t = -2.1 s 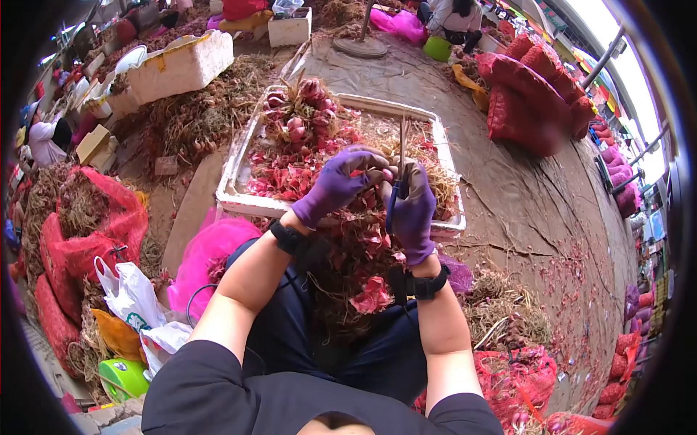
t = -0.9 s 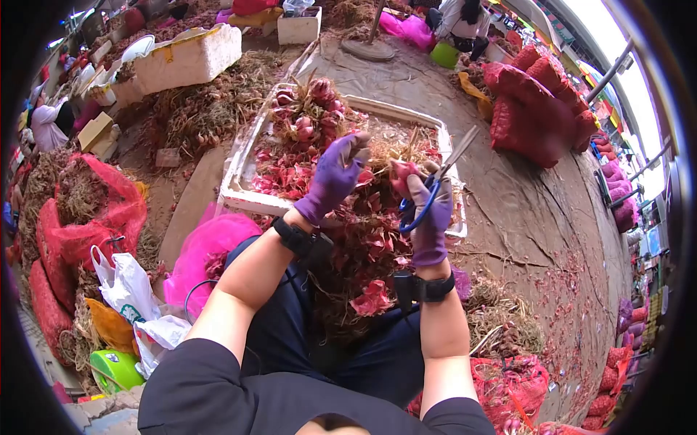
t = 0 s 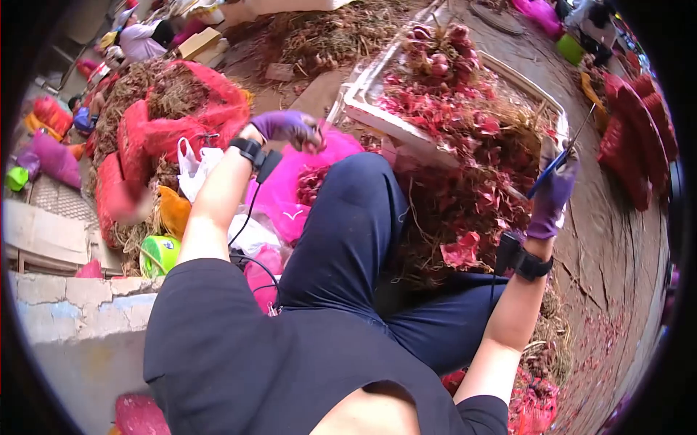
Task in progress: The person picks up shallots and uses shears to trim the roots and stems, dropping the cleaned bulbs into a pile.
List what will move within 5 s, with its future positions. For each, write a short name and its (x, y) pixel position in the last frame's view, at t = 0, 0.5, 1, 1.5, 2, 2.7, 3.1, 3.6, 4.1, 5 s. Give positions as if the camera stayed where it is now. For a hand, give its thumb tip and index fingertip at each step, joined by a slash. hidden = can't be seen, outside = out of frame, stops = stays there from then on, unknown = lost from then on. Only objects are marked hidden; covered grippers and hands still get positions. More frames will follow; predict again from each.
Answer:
blue-handled shears: (560, 159) (537, 163) (528, 173) (524, 163) (540, 154) (541, 159) (538, 151) (553, 150) (549, 152) (560, 155)
small cluster of red shallots: hidden hidden hidden (504, 75) (497, 81) (530, 142) (525, 135) (536, 133) (528, 144) (533, 144)
left hand: (320, 141)/(320, 147) (412, 56)/(412, 45) (486, 112)/(480, 104) (506, 72)/(495, 67) (491, 75)/(499, 85) (527, 139)/(535, 134) (518, 132)/(522, 129) (517, 124)/(524, 127) (521, 135)/(525, 137) (528, 147)/(536, 117)
right hand: (547, 141)/(560, 140) (527, 138)/(522, 146) (521, 155)/(520, 175) (543, 150)/(503, 155) (538, 137)/(524, 140) (537, 152)/(547, 146) (527, 145)/(543, 140) (541, 140)/(554, 134) (535, 146)/(550, 139) (545, 146)/(558, 143)

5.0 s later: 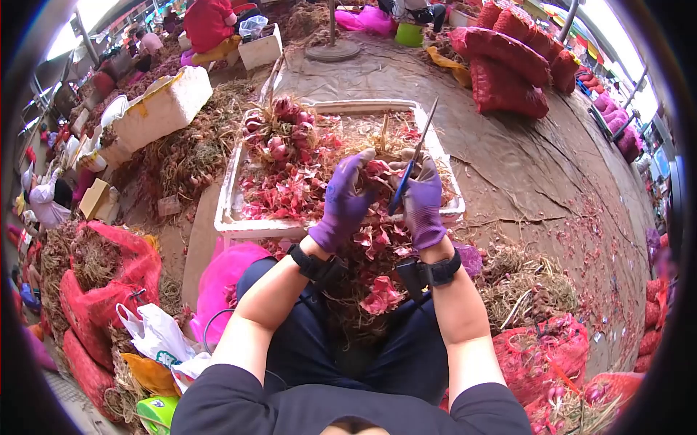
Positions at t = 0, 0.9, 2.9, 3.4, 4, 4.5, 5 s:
blue-handled shears: (412, 163) (406, 167) (394, 186) (388, 166) (401, 169) (395, 173) (409, 168)
left hand: (377, 179)/(368, 149) (370, 184)/(377, 167) (373, 182)/(376, 163) (359, 172)/(372, 171) (371, 180)/(387, 161) (368, 182)/(385, 167) (361, 169)/(368, 153)
right hand: (391, 168)/(405, 154) (392, 172)/(396, 158) (381, 198)/(373, 185) (375, 176)/(391, 159) (383, 175)/(390, 157) (387, 170)/(391, 159) (383, 175)/(392, 150)

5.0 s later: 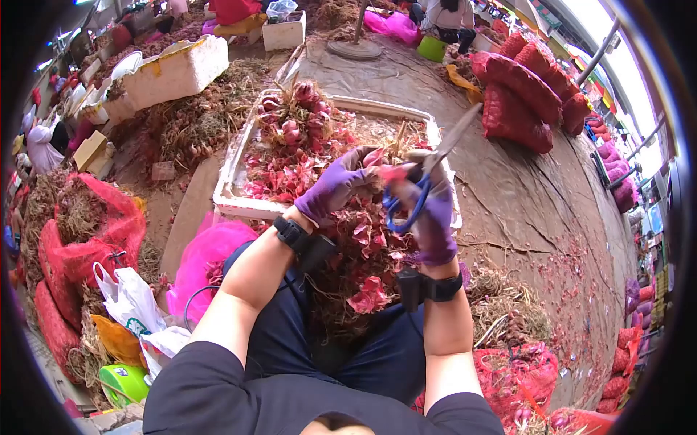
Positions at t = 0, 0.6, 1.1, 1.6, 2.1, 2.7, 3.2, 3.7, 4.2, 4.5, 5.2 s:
blue-handled shears: (426, 176) (423, 170) (423, 172) (440, 181) (406, 181) (450, 173) (417, 171) (427, 184) (442, 187) (431, 183) (377, 184)
small cluster of red shallots: (386, 169) (399, 171) (390, 174) (392, 176) (393, 174) (376, 162) (384, 170) (393, 181) (404, 174) (395, 174) (342, 155)
left hand: (377, 168)/(385, 154) (394, 181)/(400, 166) (393, 190)/(396, 159) (396, 192)/(400, 163) (390, 191)/(401, 155) (381, 173)/(378, 144) (384, 190)/(393, 152) (396, 187)/(398, 164) (359, 150)/(369, 143) (395, 182)/(388, 134) (330, 131)/(347, 146)
right hand: (401, 177)/(413, 155) (402, 172)/(415, 159) (402, 176)/(413, 160) (424, 173)/(432, 165) (394, 180)/(406, 172) (435, 173)/(444, 170) (397, 171)/(412, 161) (416, 178)/(418, 170) (431, 176)/(433, 168) (418, 176)/(424, 169) (357, 207)/(384, 182)

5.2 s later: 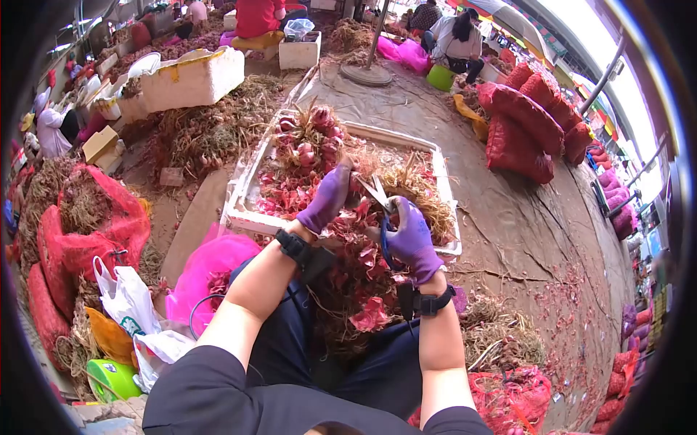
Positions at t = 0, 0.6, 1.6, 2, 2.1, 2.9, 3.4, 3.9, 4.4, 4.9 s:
blue-handled shears: (387, 210) (400, 211) (391, 210) (399, 207) (394, 209) (419, 215) (412, 205) (401, 203) (405, 199) (391, 201)
small cluster of red shallots: (355, 181) (353, 182) (368, 174) (362, 162) (359, 161) (377, 186) (394, 195) (388, 199) (394, 198) (383, 205)
left hand: (345, 156)/(360, 172) (342, 159)/(355, 179) (373, 176)/(367, 145) (364, 171)/(356, 141) (365, 172)/(353, 138) (379, 195)/(380, 165) (391, 199)/(398, 191) (385, 203)/(388, 200) (392, 201)/(397, 194) (379, 200)/(380, 201)
right hand: (367, 229)/(392, 208) (380, 209)/(390, 209) (386, 214)/(398, 211) (381, 212)/(403, 206) (377, 216)/(398, 209) (405, 194)/(401, 205) (396, 203)/(405, 194) (387, 209)/(399, 196) (397, 208)/(407, 195) (398, 211)/(403, 192)

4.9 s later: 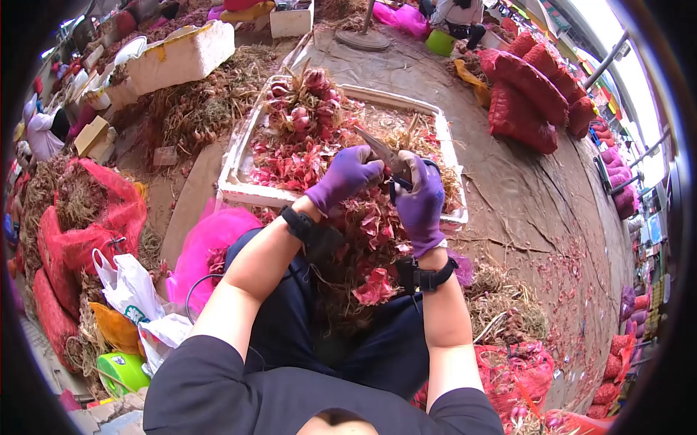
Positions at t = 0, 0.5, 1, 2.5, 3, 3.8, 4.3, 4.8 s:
blue-handled shears: (394, 165) (420, 163) (417, 166) (425, 176) (462, 167) (402, 185) (408, 177) (407, 179)
small cluster of red shallots: (386, 170) (400, 165) (392, 161) (411, 161) (371, 142) (363, 133) (372, 142) (374, 142)
left hand: (381, 165)/(381, 166) (382, 186)/(388, 188) (390, 163)/(383, 163) (377, 152)/(377, 140) (366, 138)/(376, 134) (358, 129)/(368, 120) (375, 143)/(382, 136) (372, 143)/(381, 135)
right hand: (402, 176)/(407, 156) (403, 168)/(416, 155) (400, 170)/(411, 155) (423, 167)/(410, 155) (439, 161)/(452, 147) (385, 175)/(394, 172) (391, 172)/(406, 170) (388, 177)/(406, 173)

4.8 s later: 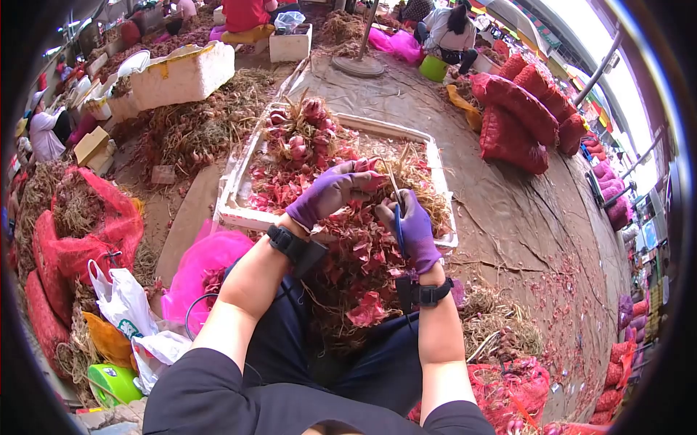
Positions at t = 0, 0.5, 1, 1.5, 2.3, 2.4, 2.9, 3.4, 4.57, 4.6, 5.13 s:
blue-handled shears: (399, 207) (395, 202) (411, 205) (408, 208) (399, 209) (409, 202) (411, 195) (414, 200) (404, 204) (404, 214) (457, 198)
small cluster of red shallots: (367, 172) (365, 173) (392, 192) (392, 198) (373, 201) (367, 194) (390, 187) (386, 184) (385, 200) (384, 198) (360, 158)
left hand: (365, 172)/(374, 164) (373, 182)/(373, 172) (393, 203)/(397, 174) (389, 201)/(390, 191) (365, 174)/(365, 167) (340, 152)/(329, 141) (384, 191)/(389, 201) (390, 193)/(396, 182) (387, 193)/(398, 198) (387, 190)/(399, 193) (352, 146)/(365, 143)
right hand: (380, 204)/(397, 200) (378, 205)/(397, 202) (414, 187)/(400, 188) (410, 189)/(394, 188) (395, 194)/(384, 189) (391, 194)/(398, 183) (390, 199)/(405, 180) (395, 198)/(412, 181) (393, 201)/(402, 189) (397, 199)/(408, 187) (444, 180)/(458, 185)

